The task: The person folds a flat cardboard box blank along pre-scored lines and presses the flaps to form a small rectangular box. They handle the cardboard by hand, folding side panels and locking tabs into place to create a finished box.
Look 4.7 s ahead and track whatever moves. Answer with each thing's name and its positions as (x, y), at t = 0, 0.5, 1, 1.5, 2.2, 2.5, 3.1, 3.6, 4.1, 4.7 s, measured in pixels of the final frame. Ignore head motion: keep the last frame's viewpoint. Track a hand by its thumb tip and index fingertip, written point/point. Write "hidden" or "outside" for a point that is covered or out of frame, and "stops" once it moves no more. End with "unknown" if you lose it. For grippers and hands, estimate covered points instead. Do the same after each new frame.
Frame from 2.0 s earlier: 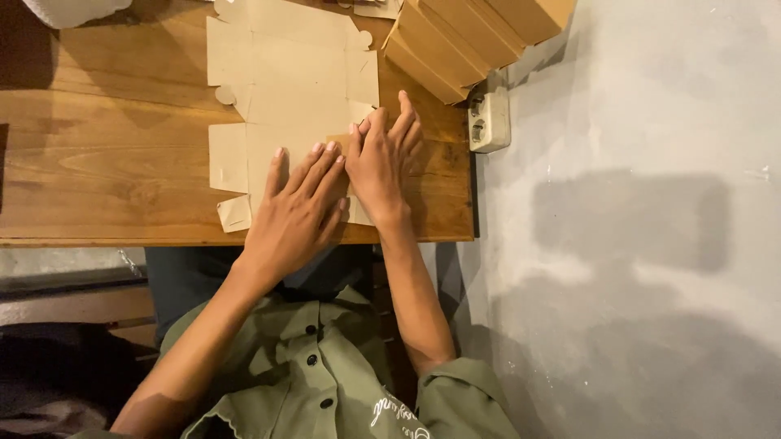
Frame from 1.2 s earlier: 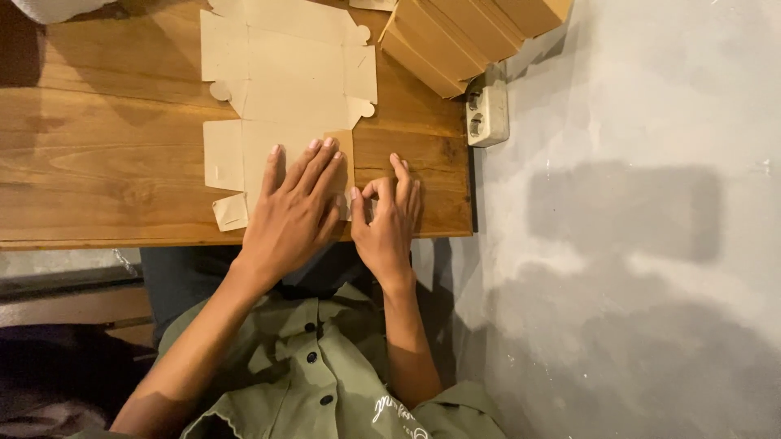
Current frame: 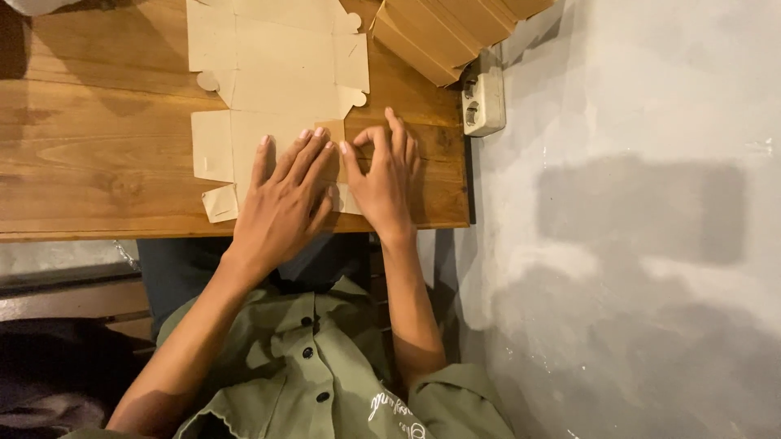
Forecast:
left hand: (329, 194)/(335, 145) (330, 193)/(335, 145) (331, 195)/(333, 144) (274, 195)/(204, 125) (258, 193)/(256, 150) (234, 185)/(254, 152) (240, 135)/(165, 64) (236, 111)/(163, 47) (246, 180)/(179, 115) (240, 142)/(171, 78)
right hand: (343, 145)/(361, 149) (344, 188)/(366, 193) (341, 144)/(374, 155) (348, 123)/(370, 144) (290, 170)/(294, 158) (270, 184)/(265, 144) (269, 185)/(263, 149) stops

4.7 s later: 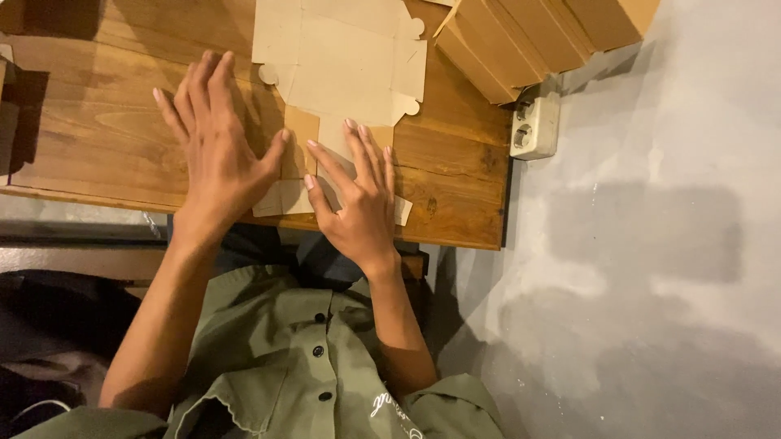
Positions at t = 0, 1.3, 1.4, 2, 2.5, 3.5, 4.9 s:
flat cardboard box blank: (337, 104) (336, 103) (336, 103) (335, 102) (335, 102) (337, 104) (346, 167)
left hand: (287, 131)/(231, 58) (288, 156)/(245, 88) (287, 144)/(244, 74) (288, 101)/(243, 34) (286, 163)/(244, 101) (283, 109)/(251, 49) (234, 181)/(202, 168)
right hand: (308, 179)/(308, 146) (308, 179)/(307, 145) (308, 178)/(307, 146) (308, 179)/(306, 145) (308, 179)/(308, 146) (309, 178)/(308, 145) (436, 223)/(430, 195)

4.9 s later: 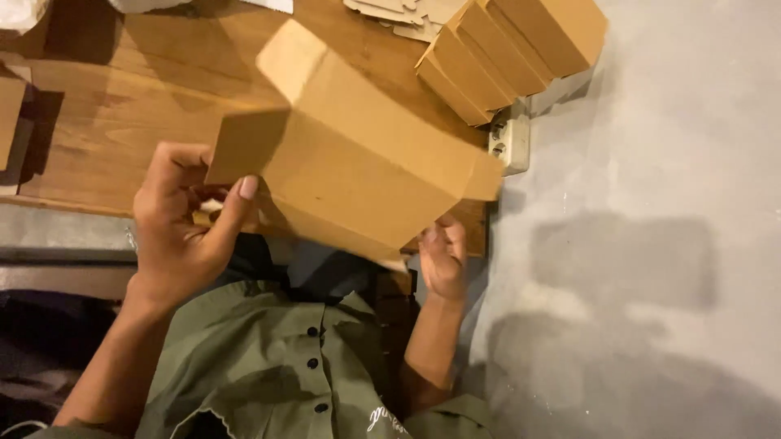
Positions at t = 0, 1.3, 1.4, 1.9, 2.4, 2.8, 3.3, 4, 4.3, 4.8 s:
flat cardboard box blank: (348, 177) (326, 179) (327, 178) (327, 190) (315, 173) stops
left hand: (251, 186)/(223, 174) (348, 201)/(323, 137) (339, 201)/(313, 138) (322, 236)/(311, 156) (342, 202)/(301, 132) (349, 195)/(311, 128) (353, 187)/(352, 142) (364, 195)/(347, 139) (362, 192)/(357, 142) (363, 191)/(357, 141)
right hand: (428, 229)/(421, 204) (378, 174)/(374, 161) (384, 178)/(381, 170) (389, 254)/(385, 254) (395, 226)/(390, 224) (382, 170)/(378, 158) (367, 164)/(370, 161) (371, 117)/(390, 128) (371, 109)/(392, 119) (373, 160)/(396, 129)

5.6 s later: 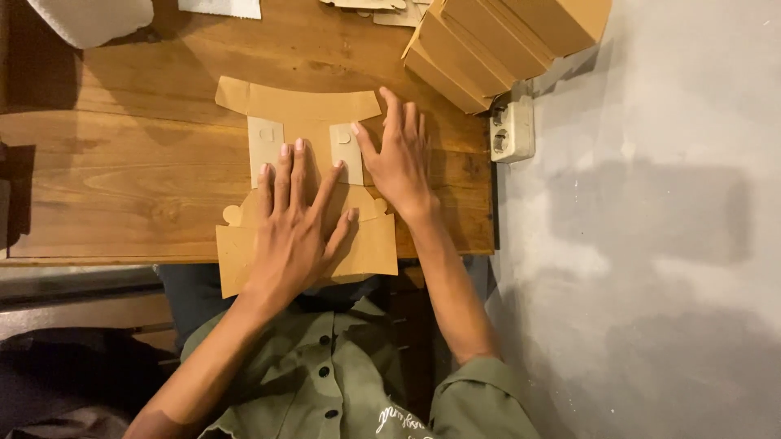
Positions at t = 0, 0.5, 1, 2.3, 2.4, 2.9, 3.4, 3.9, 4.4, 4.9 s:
left hand: (353, 211)/(341, 157) (352, 212)/(341, 159) (353, 213)/(341, 160) (347, 220)/(275, 153) (338, 234)/(273, 148) (261, 191)/(238, 129) (251, 148)/(199, 74) (240, 119)/(200, 52) (250, 182)/(212, 108) (246, 145)/(208, 69)
right hand: (356, 126)/(382, 92) (364, 178)/(382, 143) (360, 140)/(374, 119) (289, 181)/(312, 177) (286, 177)/(313, 179) (282, 179)/(314, 185) stops

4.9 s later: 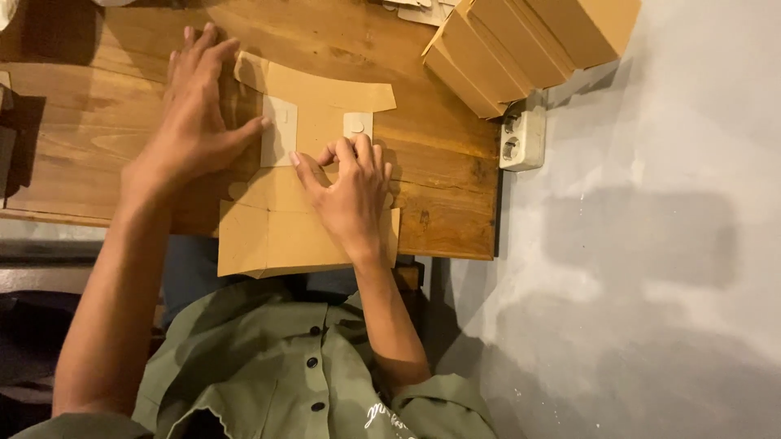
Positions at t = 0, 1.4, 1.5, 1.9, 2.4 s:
left hand: (263, 123)/(234, 41) (261, 154)/(233, 82) (261, 149)/(235, 77) (263, 112)/(236, 45) (262, 130)/(240, 67)

